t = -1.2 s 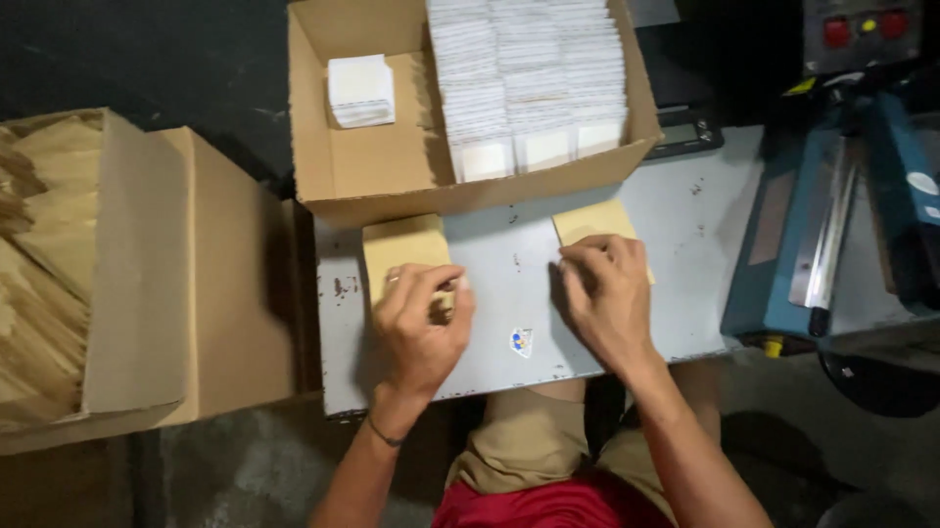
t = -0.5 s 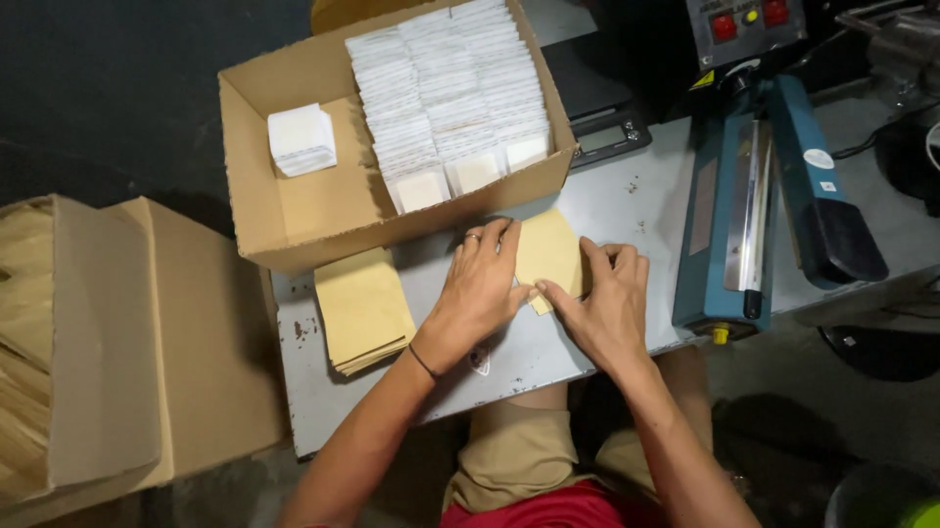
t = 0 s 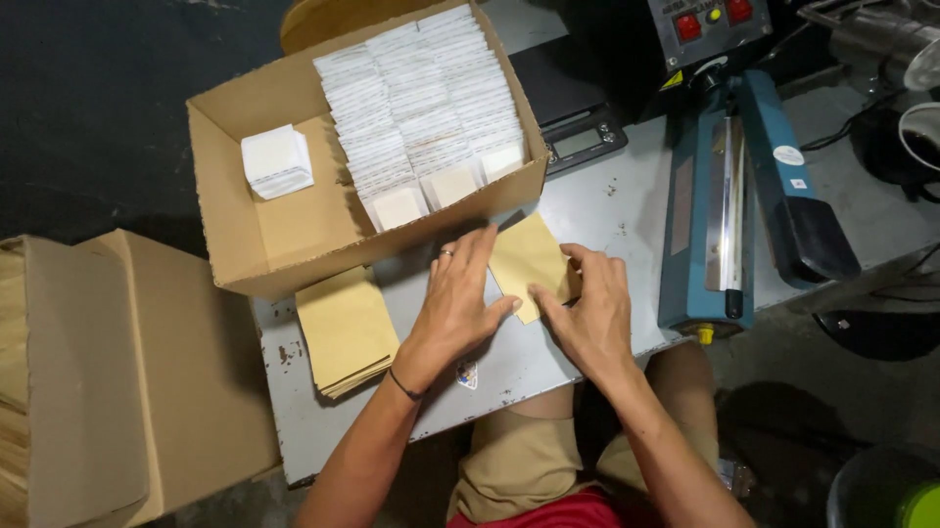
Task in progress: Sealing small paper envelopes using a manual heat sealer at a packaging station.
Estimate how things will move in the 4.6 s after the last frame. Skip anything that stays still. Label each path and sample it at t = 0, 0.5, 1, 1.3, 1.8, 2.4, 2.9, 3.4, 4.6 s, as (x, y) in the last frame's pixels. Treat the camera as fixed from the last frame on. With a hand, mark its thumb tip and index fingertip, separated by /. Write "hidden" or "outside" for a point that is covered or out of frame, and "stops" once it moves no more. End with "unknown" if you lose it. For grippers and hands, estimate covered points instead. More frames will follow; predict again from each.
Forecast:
tan paper envelope: (530, 263) (536, 266) (540, 259) (583, 240) (629, 220) (690, 206) (697, 207) (695, 208) (688, 208)
left hand: (513, 305)/(492, 227) (495, 260)/(492, 251) (493, 245)/(494, 229) (540, 251)/(534, 236) (590, 214)/(592, 228) (655, 194)/(654, 204) stops
right hand: (533, 296)/(565, 249) (570, 280)/(585, 261) (569, 292)/(570, 294) (636, 265)/(631, 266) (691, 264)/(670, 278) (690, 294)/(769, 255) (690, 291)/(762, 263) (692, 290)/(767, 261) (734, 301)/(805, 265)

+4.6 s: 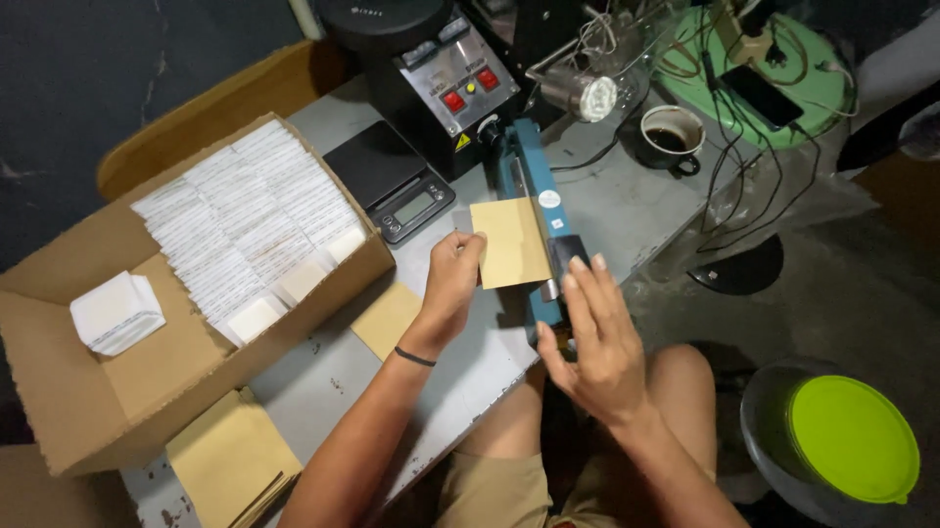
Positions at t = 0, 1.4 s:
right hand: (536, 320)/(563, 278) (542, 327)/(564, 299)

